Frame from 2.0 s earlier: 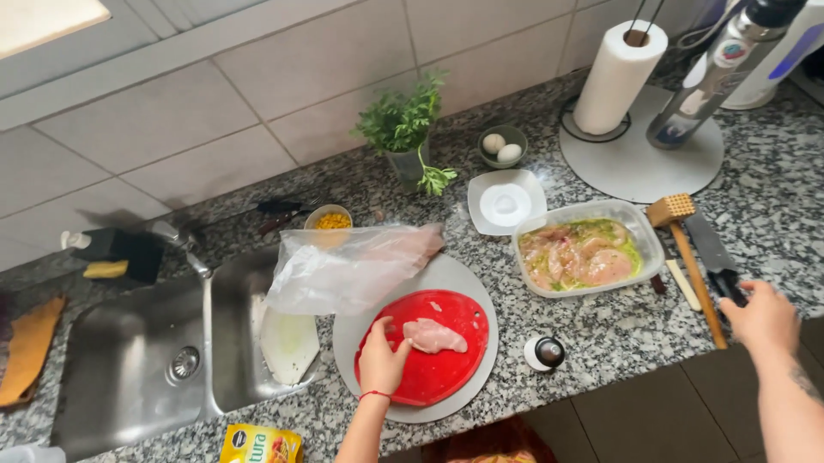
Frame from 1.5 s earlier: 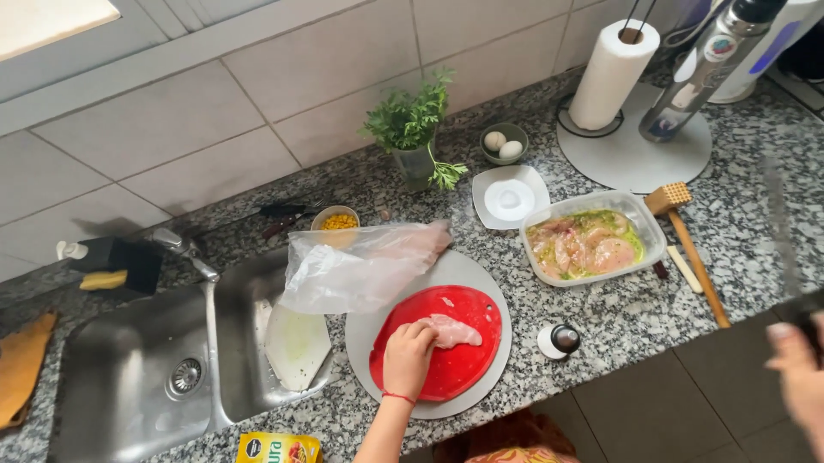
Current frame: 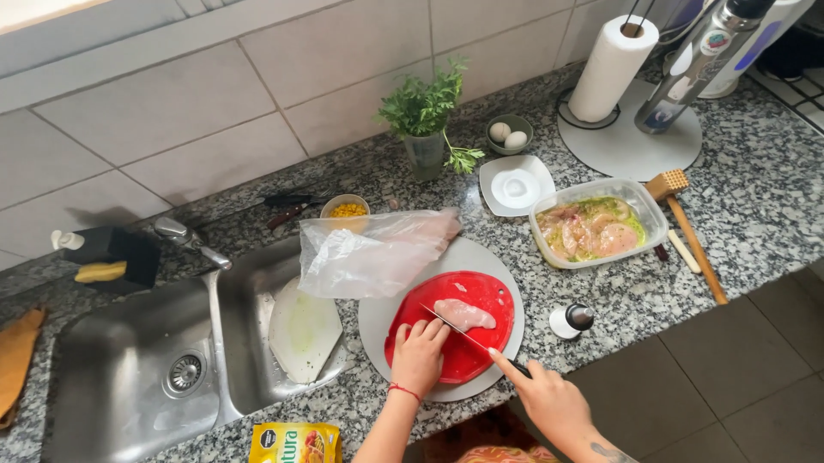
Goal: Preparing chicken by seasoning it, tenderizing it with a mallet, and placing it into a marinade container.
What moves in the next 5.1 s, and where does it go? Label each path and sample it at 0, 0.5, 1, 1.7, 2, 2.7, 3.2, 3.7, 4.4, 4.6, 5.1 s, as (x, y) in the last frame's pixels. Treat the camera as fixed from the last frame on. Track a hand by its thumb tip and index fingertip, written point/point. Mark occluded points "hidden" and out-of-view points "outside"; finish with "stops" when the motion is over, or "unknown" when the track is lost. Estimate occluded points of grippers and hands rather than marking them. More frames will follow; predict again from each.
large black-handled kitchen knife: (487, 349) (467, 333) (464, 326) (485, 343) (464, 324) (491, 344) (532, 342) (546, 347) (606, 345) (596, 347) (580, 338)
raw chicken fillet: (463, 315) (464, 313) (465, 312) (466, 312) (466, 311) (466, 314) (466, 314) (466, 314) (469, 313) (473, 316) (494, 315)
small scrap of chicken fat: hidden hidden hidden hidden hidden (441, 336) (398, 359) (401, 357) stops
left hand: (435, 348)/(446, 329) (434, 347)/(447, 324) (436, 347)/(450, 324) (436, 347)/(452, 323) (438, 348)/(451, 323) (429, 359)/(444, 337) (383, 400)/(398, 368) (390, 355)/(398, 343) (453, 310)/(445, 293) (457, 313)/(453, 311) (494, 312)/(488, 303)
right hand: (528, 385)/(496, 352) (503, 371)/(475, 339) (492, 366)/(471, 333) (518, 385)/(496, 350) (491, 357)/(469, 326) (522, 381)/(497, 347) (564, 384)/(549, 344) (570, 383)/(560, 349) (623, 377)/(616, 341) (616, 381)/(606, 348) (606, 376)/(598, 346)

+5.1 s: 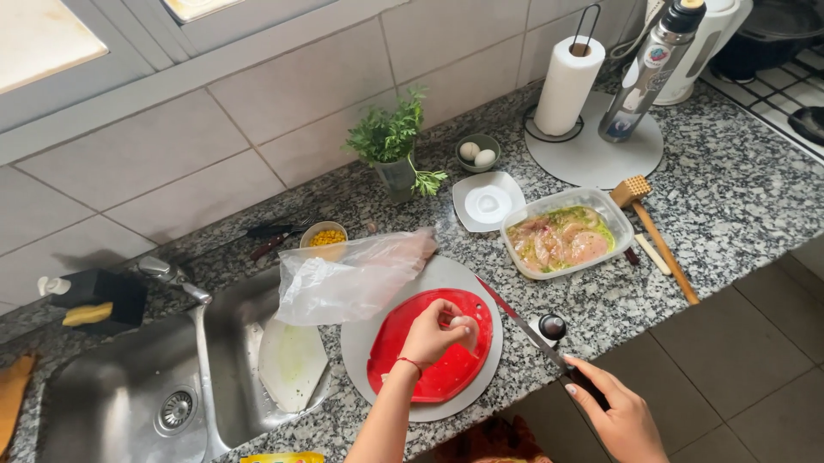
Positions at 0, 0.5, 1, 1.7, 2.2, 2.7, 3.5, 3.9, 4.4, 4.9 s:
large black-handled kitchen knife: (547, 350) (491, 362) (461, 339) (475, 360) (477, 366) (476, 364) (489, 358) (485, 360) (474, 360) (449, 349)
raw chicken fillet: (463, 332) (451, 338) (455, 343) (463, 339) (462, 339) (459, 339) (449, 340) (444, 342) (450, 342) (454, 341)
left hand: (463, 329)/(458, 320) (440, 343)/(442, 343) (449, 342)/(444, 348) (443, 339)/(442, 345) (439, 341)/(441, 345) (438, 345)/(437, 349) (431, 342)/(441, 333) (428, 353)/(422, 351) (427, 348)/(432, 342) (430, 347)/(428, 344)
right hand: (573, 385)/(566, 357) (526, 396)/(510, 364) (490, 374)/(477, 343) (501, 390)/(488, 359) (500, 394)/(488, 363) (501, 390)/(486, 360) (520, 395)/(505, 361) (515, 392)/(500, 359) (504, 395)/(488, 361) (480, 385)/(461, 351)

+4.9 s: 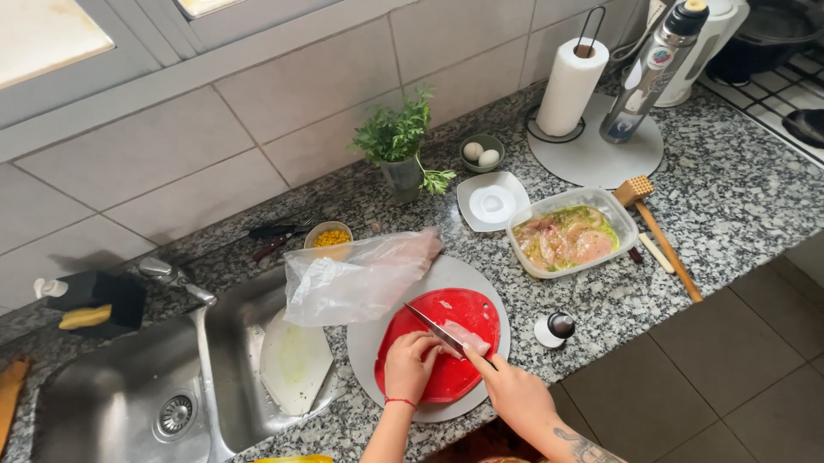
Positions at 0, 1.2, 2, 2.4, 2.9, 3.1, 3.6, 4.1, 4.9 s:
large black-handled kitchen knife: (458, 347) (467, 359) (490, 371) (503, 358) (491, 358) (476, 370) (482, 372) (468, 358) (485, 370)
left hand: (439, 345)/(437, 343) (452, 355)/(452, 350) (446, 372)/(445, 367) (442, 370)/(448, 360) (430, 363)/(436, 351) (430, 366)/(434, 350) (425, 371)/(434, 350) (438, 369)/(445, 347) (439, 372)/(448, 348)
right hand: (490, 383)/(471, 350) (492, 395)/(477, 361) (526, 413)/(508, 378) (532, 403)/(516, 365) (520, 398)/(500, 362) (513, 405)/(484, 371) (519, 404)/(488, 370) (503, 396)/(479, 362) (521, 407)/(499, 372)

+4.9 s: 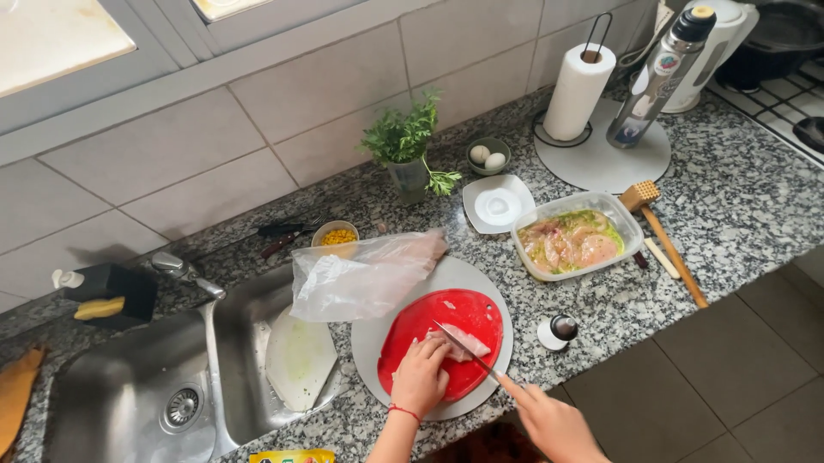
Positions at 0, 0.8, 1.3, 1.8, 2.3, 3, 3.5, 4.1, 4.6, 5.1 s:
large black-handled kitchen knife: (487, 368) (572, 306) stops
clear plastic bag with chicken inside: (366, 275) (366, 275) (376, 262) (424, 307) (436, 322) (442, 312) (447, 321) stops
wooden meat mallet: (664, 239) (664, 239) (664, 239) (664, 239) (664, 239) (664, 239) (664, 239) (664, 239) (665, 213) (523, 317)
left hand: (441, 368)/(450, 345) (402, 350)/(409, 331) (354, 283)/(347, 276) (412, 393)/(414, 390) (431, 385)/(438, 383) (442, 387)/(434, 389) (394, 422)/(421, 388) (474, 392)/(466, 353) (495, 393)/(493, 358) (470, 416)/(457, 389)
right hand: (522, 405)/(501, 370) (608, 338)/(592, 313) (608, 288)/(609, 261) (479, 321)/(444, 317) (534, 397)/(504, 375) (521, 370)/(518, 354) (555, 372)/(542, 366) (675, 314)/(668, 302) (692, 247)/(692, 256) (568, 360)/(551, 364)

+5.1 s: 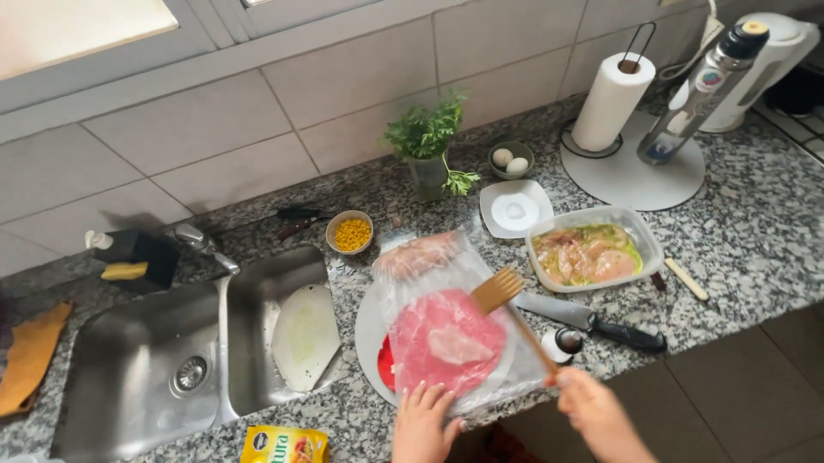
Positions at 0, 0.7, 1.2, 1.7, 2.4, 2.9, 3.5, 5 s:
wooden meat mallet: (525, 331) (461, 388) (469, 360) (460, 366) (492, 366) (473, 369) (468, 379) (505, 384)
left hand: (462, 423)/(452, 394) (454, 444)/(445, 403) stops
right hand: (567, 378)/(549, 380) (492, 425)/(495, 420) (488, 410)/(491, 394) (493, 415)/(496, 404) (516, 417)/(519, 404) (500, 408)/(503, 406) (498, 414)/(504, 412) (532, 433)/(539, 429)

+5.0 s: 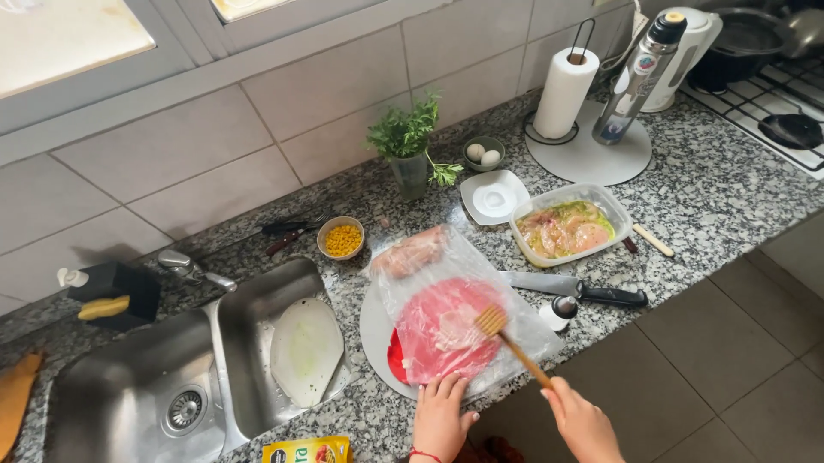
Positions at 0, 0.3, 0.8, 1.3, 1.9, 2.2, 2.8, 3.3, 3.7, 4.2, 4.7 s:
wooden meat mallet: (518, 351) (514, 349) (505, 333) (479, 332) (486, 348) (491, 354) (504, 341) (496, 341) (483, 332) (477, 355) (507, 366)
right hand: (549, 393)/(553, 390) (542, 390)/(551, 390) (529, 378)/(530, 361) (513, 370)/(514, 365) (523, 388)/(524, 385) (527, 393)/(533, 392) (536, 383)/(539, 376) (525, 376)/(530, 373) (509, 374)/(513, 367) (516, 396)/(519, 390) (539, 400)/(545, 399)

